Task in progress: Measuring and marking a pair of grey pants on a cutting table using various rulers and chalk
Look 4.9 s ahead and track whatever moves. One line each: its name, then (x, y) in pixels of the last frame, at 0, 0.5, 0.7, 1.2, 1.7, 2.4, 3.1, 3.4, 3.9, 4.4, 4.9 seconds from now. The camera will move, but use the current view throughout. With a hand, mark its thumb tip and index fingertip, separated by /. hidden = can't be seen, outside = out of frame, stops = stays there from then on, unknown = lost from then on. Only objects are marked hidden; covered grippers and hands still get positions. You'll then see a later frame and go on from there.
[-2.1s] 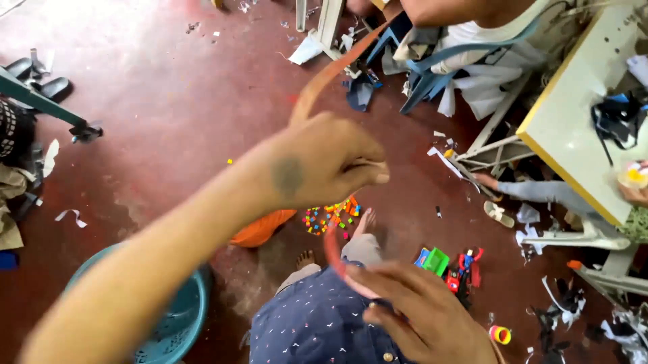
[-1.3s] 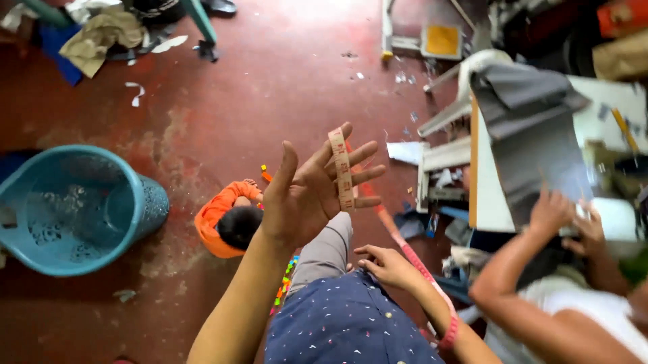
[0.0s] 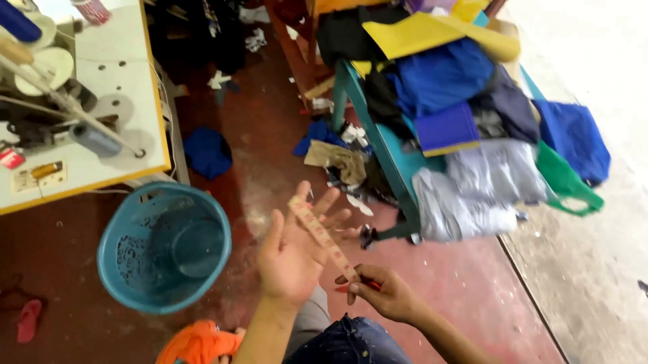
pink measuring tape: (324, 239) (255, 32) outside outside outside outside outside outside outside stops
orange tailor's chalk: (374, 285) (283, 19) outside hidden hidden hidden hidden hidden hidden hidden hidden
left hand: (278, 212)/(308, 185) (231, 37)/(246, 49) outside outside outside outside outside outside outside outside outside
right hand: (349, 284)/(351, 293) (257, 14)/(257, 28) outside outside outside outside outside outside outside outside outside

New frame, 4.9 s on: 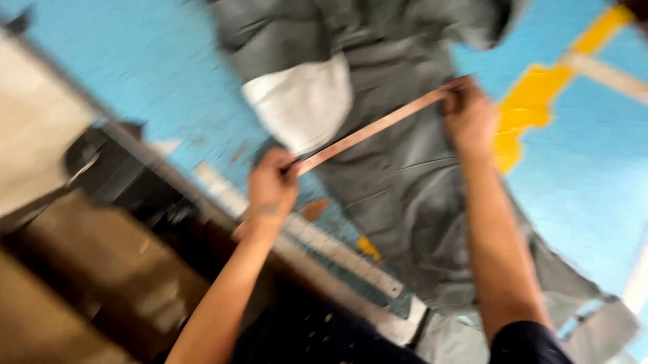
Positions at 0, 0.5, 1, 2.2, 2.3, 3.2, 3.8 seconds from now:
pink measuring tape: (367, 132) (366, 125) (361, 123) (348, 140) (361, 127) (321, 158) (315, 165)
left hand: (299, 163)/(293, 159) (304, 160)/(297, 161) (295, 156)/(286, 150) (314, 163)/(310, 131) (365, 155)/(377, 122) (424, 101)/(441, 77) (426, 100)/(436, 82)
right hand: (447, 91)/(453, 89) (433, 103)/(439, 82) (431, 104)/(436, 80) (435, 106)/(438, 80) (435, 106)/(440, 79) (456, 82)/(467, 56) (448, 74)/(449, 68)

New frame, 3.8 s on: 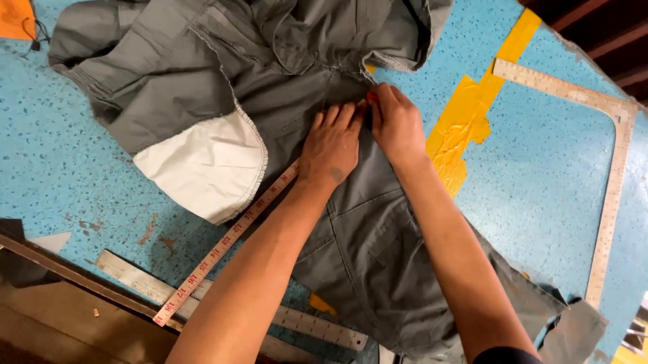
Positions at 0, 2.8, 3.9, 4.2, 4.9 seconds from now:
pink measuring tape: (241, 226) hidden outside stops
long curved metal ruler: hidden hidden (222, 293) (313, 228) (467, 198)
right hand: (371, 103)/(371, 96) outside outside (444, 361)/(465, 331) (571, 331)/(611, 283)

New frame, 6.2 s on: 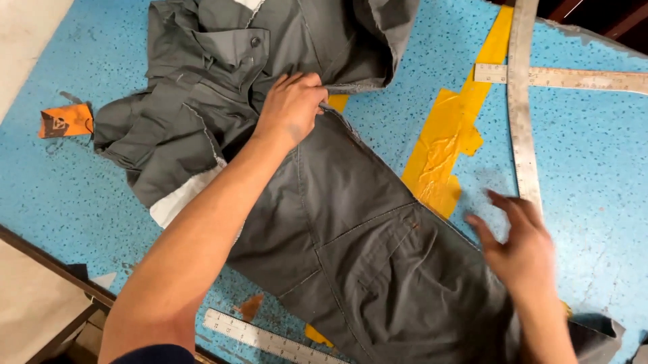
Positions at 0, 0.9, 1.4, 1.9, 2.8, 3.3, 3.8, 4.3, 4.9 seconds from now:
grey pants: (329, 192) (325, 189) (323, 188) (328, 190) (326, 192) (330, 217) stops
long curved metal ruler: (519, 116) (519, 116) (519, 116) (519, 116) (519, 116) (519, 116) (529, 142) (351, 192) (377, 204)
left hand: (318, 107)/(319, 107) (320, 112)/(318, 110) (313, 123)/(301, 96) (315, 124)/(303, 96) (317, 133)/(305, 97) (322, 136)/(310, 99) (343, 164)/(323, 123) (328, 172)/(291, 133) (367, 182)/(330, 132)
right hand: (468, 218)/(488, 192) (343, 135)/(351, 132) (334, 78)/(337, 72) (324, 98)/(333, 102) (328, 103)/(341, 95) (491, 169)/(518, 153) (548, 188)/(564, 193) (433, 257)/(439, 247) (443, 278)/(455, 261)

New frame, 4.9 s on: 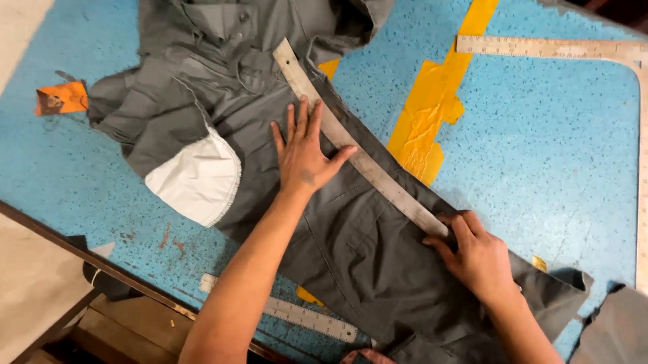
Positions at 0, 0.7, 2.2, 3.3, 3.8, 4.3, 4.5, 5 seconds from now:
grey pants: (324, 192) (324, 192) (324, 192) (324, 192) (324, 192) (324, 192) (324, 192) (310, 170)
long curved metal ruler: (362, 162) (362, 165) (354, 158) (370, 175) (363, 146) (571, 145) (565, 135) (565, 139)
orange tailor's chalk: hidden hidden (306, 73) hidden hidden hidden (590, 247) (589, 254)
left hand: (355, 147)/(319, 100) (354, 148)/(318, 100) (351, 146)/(307, 100) (354, 157)/(309, 101) (339, 165)/(305, 132) (338, 164)/(303, 128) (323, 167)/(300, 136) (224, 217)/(205, 220)
right hand: (429, 238)/(440, 221) (434, 242)/(437, 224) (315, 76)/(313, 68) (484, 278)/(488, 269) (454, 254)/(479, 243) (571, 235)/(599, 246) (571, 232)/(604, 240) (444, 150)/(453, 140)

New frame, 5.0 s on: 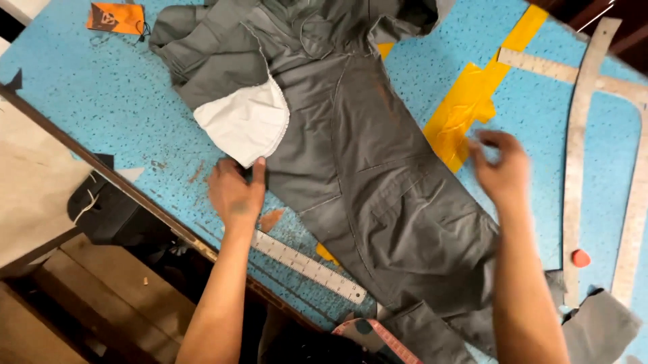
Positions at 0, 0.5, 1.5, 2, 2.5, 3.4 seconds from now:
grey pants: (344, 142) (339, 142) (347, 139) (359, 147) stops
short straight metal ruler: (299, 263) (299, 263) (299, 263) (303, 260) (295, 158) (321, 123)
left hand: (261, 163)/(239, 165) (263, 163)/(254, 166) (255, 167)/(250, 174) (278, 239)/(275, 220) (255, 185)/(262, 181) (296, 135)/(291, 139)
right hand: (472, 145)/(481, 138) (381, 80)/(391, 79) (389, 86)/(399, 77) (392, 136)/(399, 122) (407, 175)/(414, 167) (408, 178)/(411, 169)

